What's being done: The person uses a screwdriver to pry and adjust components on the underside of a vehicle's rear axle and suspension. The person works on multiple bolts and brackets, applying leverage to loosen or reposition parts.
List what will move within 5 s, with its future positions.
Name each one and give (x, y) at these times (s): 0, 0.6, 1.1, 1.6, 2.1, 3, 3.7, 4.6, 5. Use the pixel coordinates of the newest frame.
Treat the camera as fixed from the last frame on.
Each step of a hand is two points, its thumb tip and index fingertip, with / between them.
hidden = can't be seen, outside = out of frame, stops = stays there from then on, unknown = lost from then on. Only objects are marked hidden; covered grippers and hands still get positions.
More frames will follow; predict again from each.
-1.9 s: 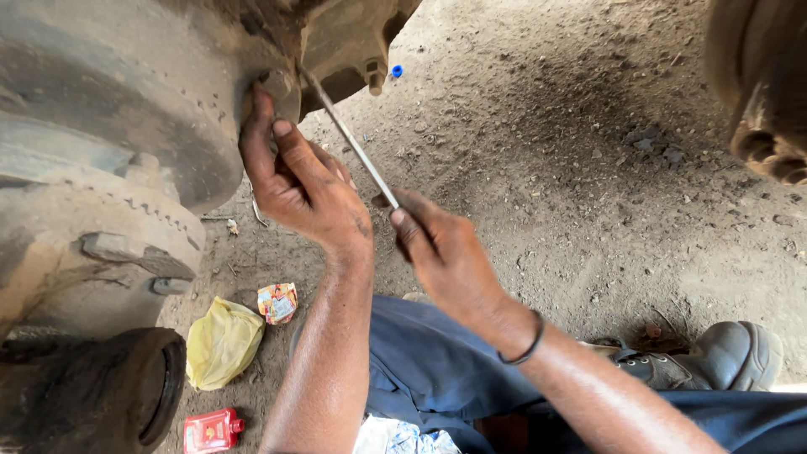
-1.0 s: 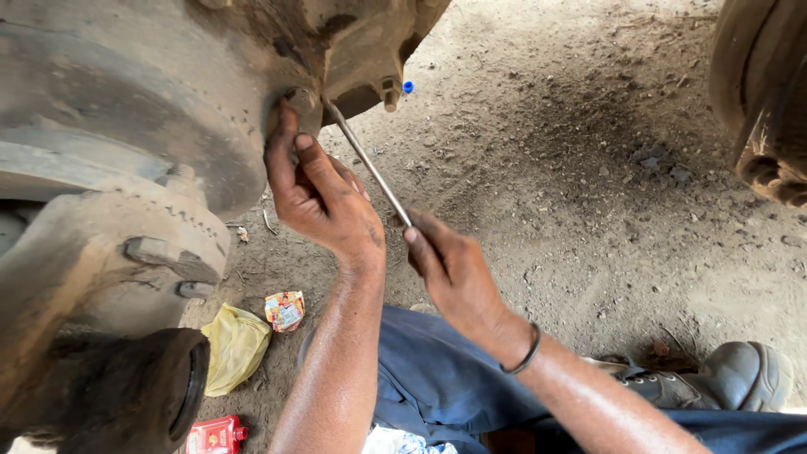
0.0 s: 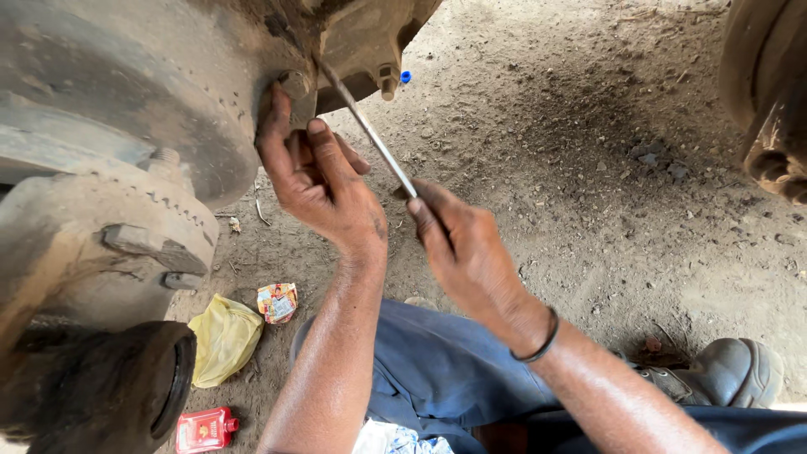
long screwdriver with green handle: (398, 174) (396, 192) (401, 190) (388, 196) (393, 177) (396, 191) (396, 198) (388, 192) (396, 188)
left hand: (315, 128)/(286, 102) (323, 123)/(284, 100) (334, 117)/(284, 101) (343, 115)/(285, 100) (346, 115)/(284, 99) (337, 118)/(288, 101) (339, 118)/(283, 99) (334, 116)/(286, 98) (326, 120)/(280, 101)
right hand: (416, 209)/(407, 187) (409, 224)/(399, 203) (415, 219)/(407, 199) (405, 221)/(393, 204) (407, 221)/(396, 210) (414, 223)/(409, 244) (412, 228)/(402, 243) (406, 226)/(397, 240) (415, 218)/(409, 216)

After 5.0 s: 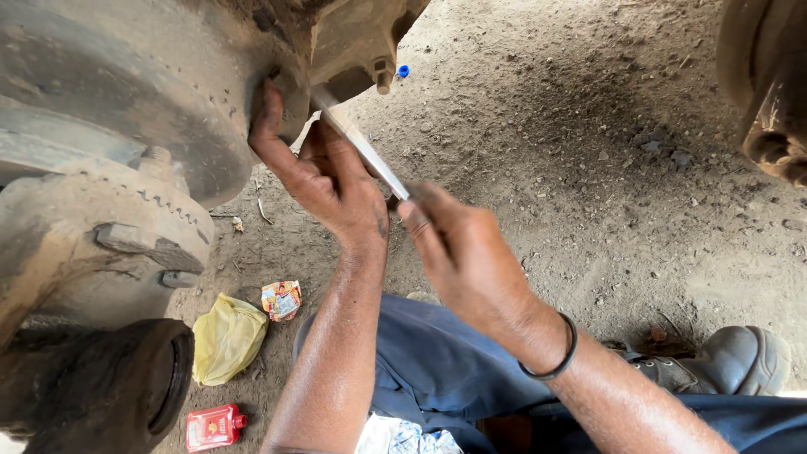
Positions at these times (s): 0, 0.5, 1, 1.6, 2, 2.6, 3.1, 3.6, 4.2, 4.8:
long screwdriver with green handle: (392, 182) (404, 169) (402, 137) (396, 152) (397, 166) (400, 168) (451, 202) (497, 179) (449, 147) (453, 158)
left hand: (320, 115)/(273, 97) (315, 121)/(277, 98) (310, 120)/(279, 99) (305, 122)/(278, 96) (303, 123)/(282, 104) (300, 120)/(277, 96) (305, 118)/(278, 91) (303, 122)/(282, 100) (302, 123)/(281, 100) (332, 122)/(324, 113)
right hand: (412, 212)/(407, 210) (418, 199)/(407, 176) (423, 196)/(405, 161) (427, 198)/(418, 171) (420, 207)/(407, 181) (412, 204)/(396, 193) (441, 204)/(425, 201) (476, 179)/(465, 183) (449, 211)/(448, 217) (464, 187)/(459, 173)

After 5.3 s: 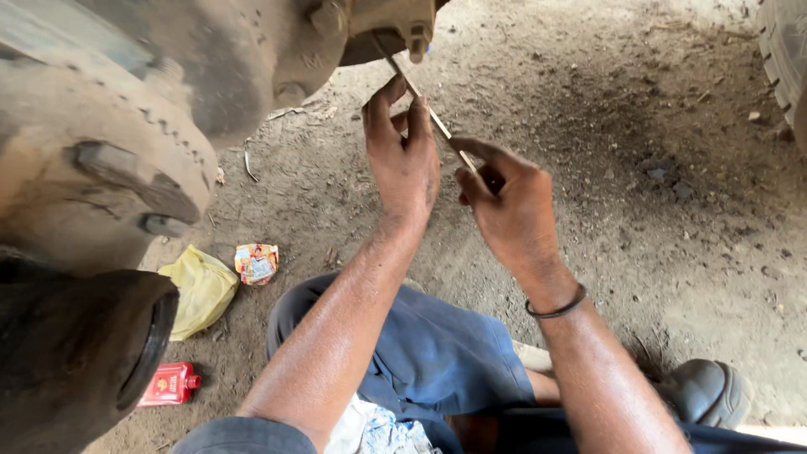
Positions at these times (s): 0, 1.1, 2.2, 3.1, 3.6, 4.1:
long screwdriver with green handle: (450, 139) (462, 102) (453, 107) (493, 102) (484, 112) (426, 133)
left hand: (422, 101)/(406, 79) (448, 98)/(413, 75) (455, 105)/(397, 79) (487, 115)/(442, 95) (472, 105)/(460, 114) (423, 106)/(417, 115)
right hand: (467, 165)/(462, 137) (495, 134)/(485, 109) (481, 138)/(472, 114) (527, 134)/(513, 114) (500, 137)/(491, 121) (443, 151)/(434, 127)

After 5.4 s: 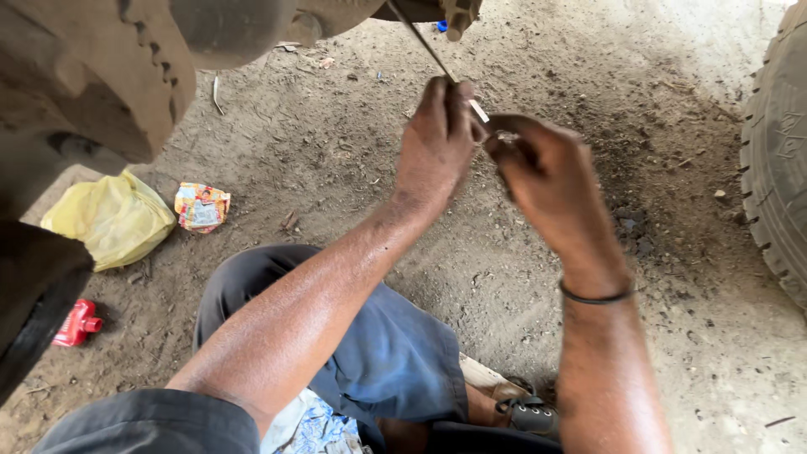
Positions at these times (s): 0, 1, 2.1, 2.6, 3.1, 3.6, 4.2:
long screwdriver with green handle: (474, 107) (455, 110) (452, 118) (466, 123) (481, 111) (465, 117) (481, 131)
left hand: (464, 92)/(463, 97) (467, 121)/(458, 133) (463, 131)/(450, 139) (476, 129)/(469, 142) (468, 91)/(477, 120) (450, 91)/(461, 122) (481, 104)/(483, 127)
right hand: (495, 144)/(481, 136) (465, 168)/(454, 174) (456, 178)/(455, 183) (475, 181)/(476, 192) (510, 154)/(491, 127) (484, 140)/(471, 120) (466, 158)/(483, 135)

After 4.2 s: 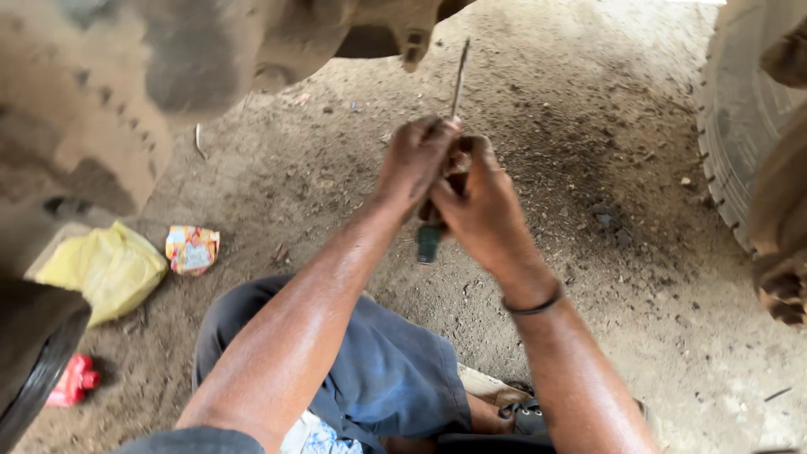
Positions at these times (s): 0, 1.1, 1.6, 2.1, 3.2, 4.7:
long screwdriver with green handle: (448, 149) (446, 128) (466, 141) (473, 128) (524, 120) (442, 145)
left hand: (446, 124)/(450, 145) (448, 101)/(456, 123) (447, 109)/(458, 137) (411, 87)/(398, 72) (426, 98)/(403, 48) (415, 105)/(404, 46)
right hand: (436, 176)/(450, 153) (445, 169)/(464, 121) (471, 167)/(469, 131) (466, 156)/(468, 116) (508, 141)/(523, 101) (444, 175)/(448, 134)

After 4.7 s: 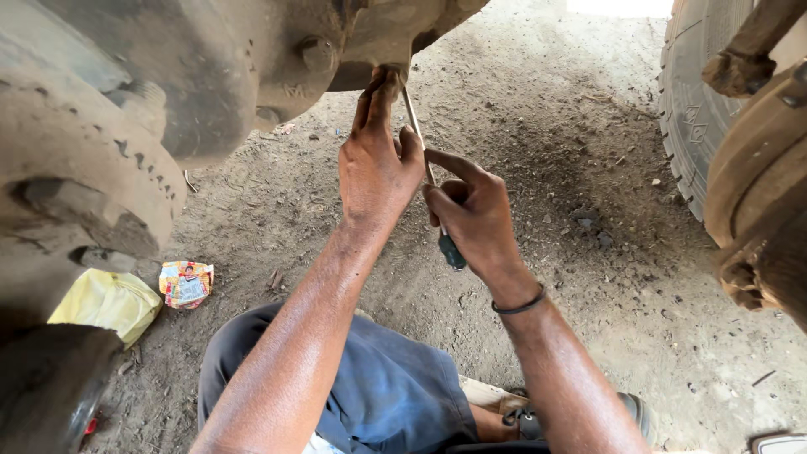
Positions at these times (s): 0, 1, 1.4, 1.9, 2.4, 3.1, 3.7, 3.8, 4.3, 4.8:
long screwdriver with green handle: (426, 166) (466, 129) (429, 168) (576, 91) (442, 146) (429, 154) (366, 233) (362, 253) (405, 182) (404, 212)
left hand: (398, 130)/(384, 78) (400, 132)/(384, 78) (398, 128)/(388, 71) (402, 130)/(385, 76) (395, 132)/(384, 79) (391, 122)/(387, 75) (404, 131)/(390, 75) (405, 133)/(389, 77) (410, 132)/(385, 74) (416, 136)/(382, 75)
right hand: (431, 194)/(431, 156) (466, 166)/(463, 127) (434, 175)/(429, 153) (517, 142)/(529, 102) (445, 169)/(424, 163) (430, 183)/(403, 175) (374, 295)/(334, 278) (364, 301)/(327, 288) (400, 226)/(357, 218) (417, 241)/(357, 231)

